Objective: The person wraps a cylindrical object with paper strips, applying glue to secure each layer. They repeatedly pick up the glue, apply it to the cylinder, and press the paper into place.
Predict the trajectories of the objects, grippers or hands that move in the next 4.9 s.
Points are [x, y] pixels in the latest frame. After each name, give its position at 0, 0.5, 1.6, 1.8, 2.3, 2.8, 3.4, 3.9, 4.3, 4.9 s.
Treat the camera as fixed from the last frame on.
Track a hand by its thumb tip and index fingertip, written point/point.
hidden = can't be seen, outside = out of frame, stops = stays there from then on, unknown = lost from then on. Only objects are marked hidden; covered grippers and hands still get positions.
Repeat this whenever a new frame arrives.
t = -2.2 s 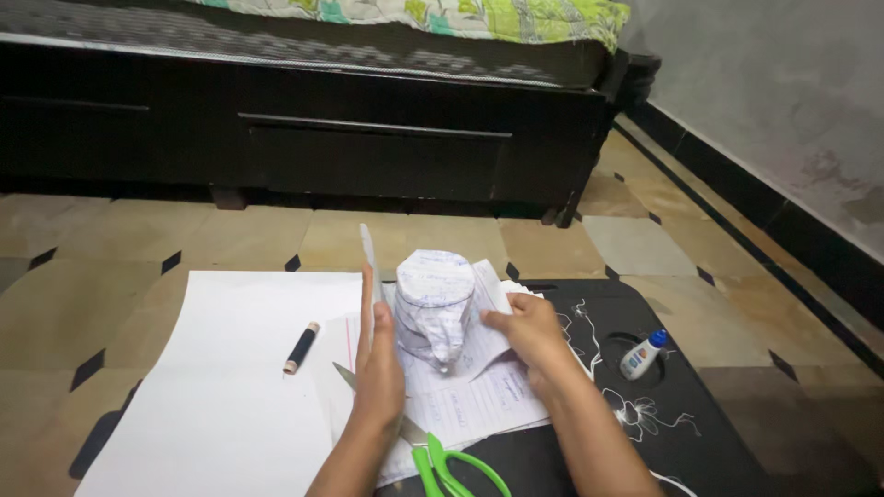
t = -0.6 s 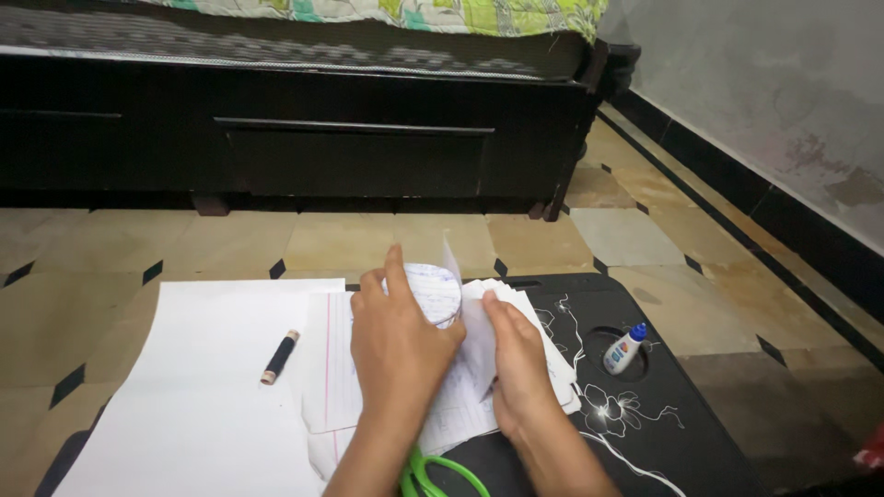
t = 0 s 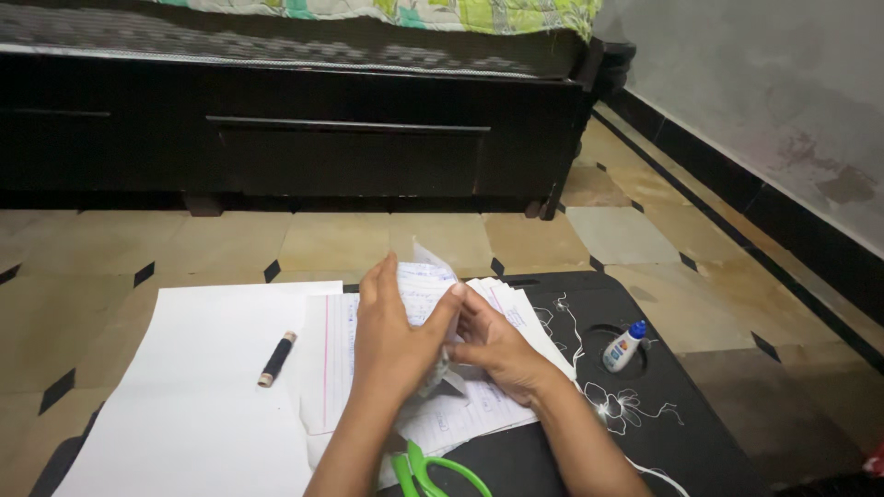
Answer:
paper-covered cylindrical mug: [425, 306] [427, 308] [428, 323] [428, 327] [416, 329] [436, 327] [426, 331] [415, 330] stops
handwritten lined paper sheet: [445, 331] [451, 338] [448, 370] [448, 376] [367, 361] [441, 379] [434, 391] [477, 359] [471, 363] [465, 366]
black thread spool: [276, 359] [276, 359] [276, 359] [276, 359] [244, 334] [262, 354] [262, 354] [174, 335] [311, 343] [296, 371]
left hand: [458, 291]/[387, 256] [458, 329]/[387, 253] [435, 359]/[404, 247] [433, 373]/[409, 253] [255, 335]/[237, 324] [458, 363]/[443, 245] [443, 357]/[411, 243] [187, 347]/[172, 341] [313, 352]/[298, 326] [299, 345]/[273, 351]
right hand: [445, 351]/[442, 287] [444, 359]/[432, 281] [438, 363]/[428, 279] [441, 361]/[426, 278] [435, 365]/[424, 280] [438, 367]/[430, 277] [459, 362]/[462, 262] [487, 297]/[489, 247] [491, 296]/[489, 260] [495, 291]/[494, 256]

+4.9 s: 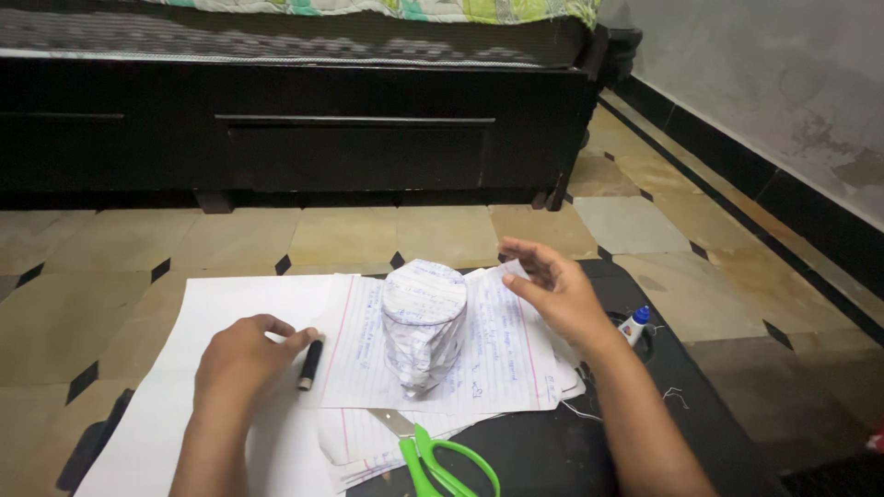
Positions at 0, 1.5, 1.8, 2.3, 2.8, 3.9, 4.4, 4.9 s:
white glue bottle with blue cap: [634, 326] [507, 346] [484, 347] [479, 349] [484, 358] [509, 325] [506, 337] [518, 318]
left hand: [312, 336]/[286, 343] [432, 301]/[404, 255] [431, 301]/[418, 270] [439, 309]/[421, 273] [439, 308]/[421, 275] [438, 311]/[420, 275] [439, 311]/[400, 258] [437, 312]/[400, 259]
right hand: [506, 279]/[504, 244] [499, 360]/[497, 322] [482, 359]/[479, 330] [481, 360]/[481, 342] [481, 360]/[480, 351] [503, 325]/[504, 316] [494, 336]/[500, 334] [501, 324]/[501, 324]

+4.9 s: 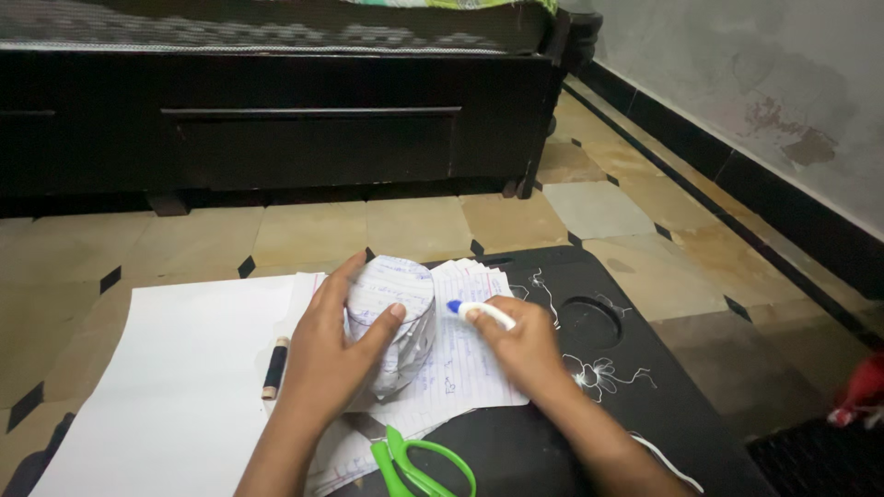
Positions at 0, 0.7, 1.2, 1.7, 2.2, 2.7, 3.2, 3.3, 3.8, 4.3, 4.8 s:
white glue bottle with blue cap: [481, 312] [481, 268] [478, 290] [471, 293] [467, 315] [476, 287] [470, 321] [461, 328] [548, 287] [582, 302] [575, 303]
left hand: [399, 311]/[359, 259] [427, 319]/[365, 240] [406, 340]/[391, 241] [413, 338]/[403, 249] [416, 338]/[404, 249] [415, 342]/[403, 253] [417, 336]/[403, 251] [417, 338]/[403, 251] [416, 334]/[394, 240] [381, 303]/[346, 254] [373, 303]/[346, 259]
right hand: [467, 318]/[467, 318] [481, 265]/[475, 262] [469, 288]/[464, 284] [459, 291]/[461, 289] [459, 306]/[460, 307] [462, 286]/[467, 289] [456, 318]/[459, 320] [455, 321]/[458, 323] [546, 287]/[550, 271] [571, 317]/[572, 288] [571, 326]/[565, 298]

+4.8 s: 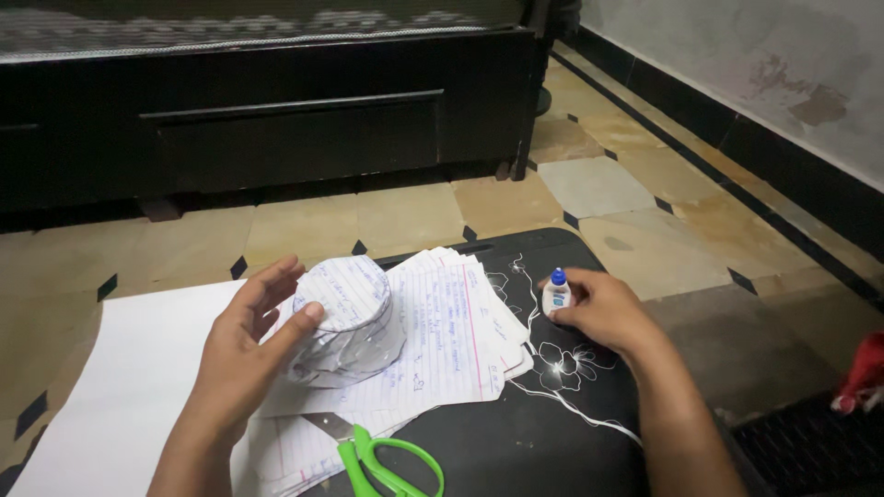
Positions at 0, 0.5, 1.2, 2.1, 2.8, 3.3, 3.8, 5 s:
left hand: [319, 310]/[294, 264] [318, 311]/[295, 267] [316, 310]/[294, 270] [332, 309]/[317, 268] [330, 306]/[318, 268] [351, 326]/[321, 265] [359, 336]/[323, 268] [312, 301]/[316, 268]
right hand: [552, 319]/[546, 288] [547, 327]/[534, 297] [558, 316]/[561, 297] [551, 318]/[546, 274] [431, 396]/[406, 311] [421, 451]/[413, 353] [391, 463]/[381, 360] [402, 429]/[351, 356]

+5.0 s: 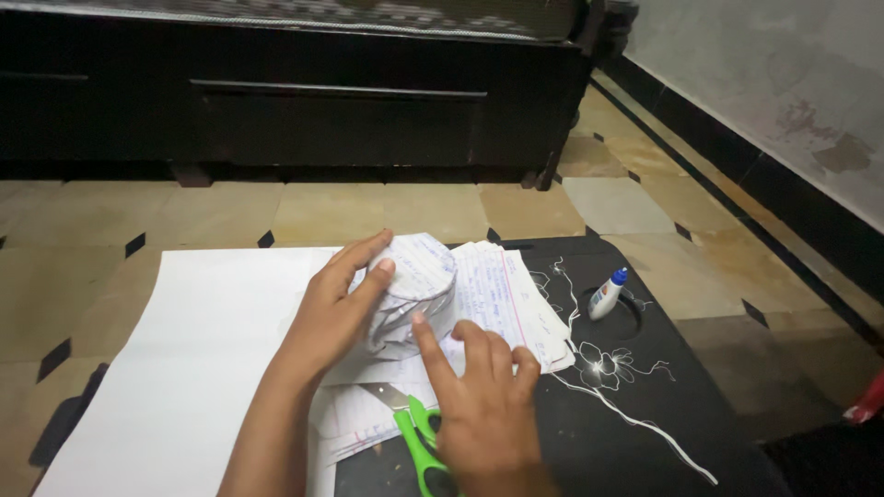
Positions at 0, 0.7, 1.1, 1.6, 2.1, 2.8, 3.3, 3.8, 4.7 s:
handwritten lined paper sheet: [477, 304] [477, 304] [477, 304] [477, 304] [477, 304] [470, 323] [475, 303] [455, 300] [442, 293]
left hand: [389, 264]/[388, 236] [388, 268]/[388, 237] [391, 269]/[389, 237] [389, 269]/[387, 235] [397, 269]/[387, 234] [427, 302]/[357, 221] [440, 286]/[367, 240] [402, 254]/[370, 230] [403, 252]/[377, 235]
right hand: [458, 393]/[423, 319] [457, 367]/[414, 316] [464, 373]/[423, 330] [453, 375]/[407, 342] [526, 330]/[519, 282] [517, 319]/[553, 261] [513, 302]/[540, 254] [464, 288]/[487, 234] [439, 321]/[437, 239]

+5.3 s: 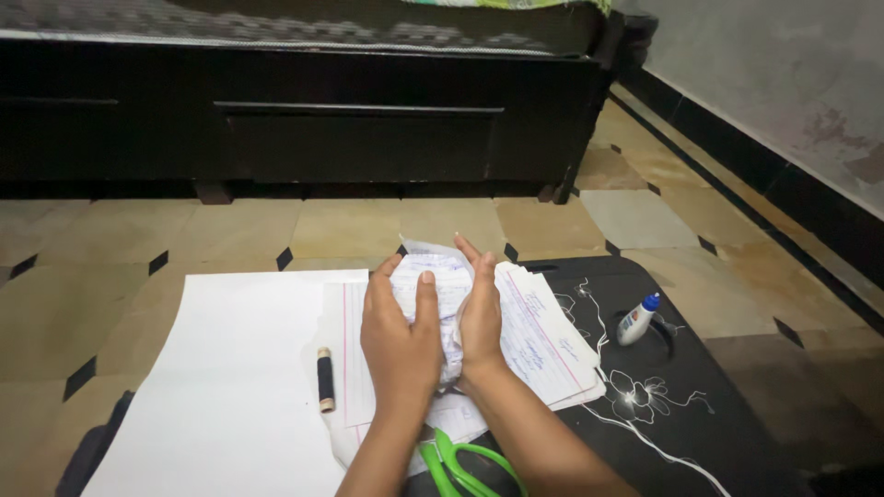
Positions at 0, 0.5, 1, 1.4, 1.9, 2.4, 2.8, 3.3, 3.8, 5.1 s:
handwritten lined paper sheet: [456, 311] [458, 317] [457, 313] [460, 318] [474, 319] [466, 322] [463, 319] [459, 313] [455, 322] [365, 358]
left hand: [425, 278]/[399, 262] [422, 278]/[394, 263] [403, 271]/[403, 260] [404, 273]/[403, 261] [387, 269]/[385, 254] [378, 278]/[409, 268] [355, 269]/[369, 249] [371, 242]/[417, 243] [371, 248]/[417, 253] [337, 310]/[324, 305]
right hand: [493, 254]/[450, 238] [493, 247]/[443, 234] [483, 239]/[426, 233] [473, 240]/[424, 231] [526, 251]/[497, 232] [491, 256]/[442, 239] [498, 253]/[476, 234] [466, 297]/[471, 234] [450, 292]/[466, 239] [455, 354]/[472, 246]

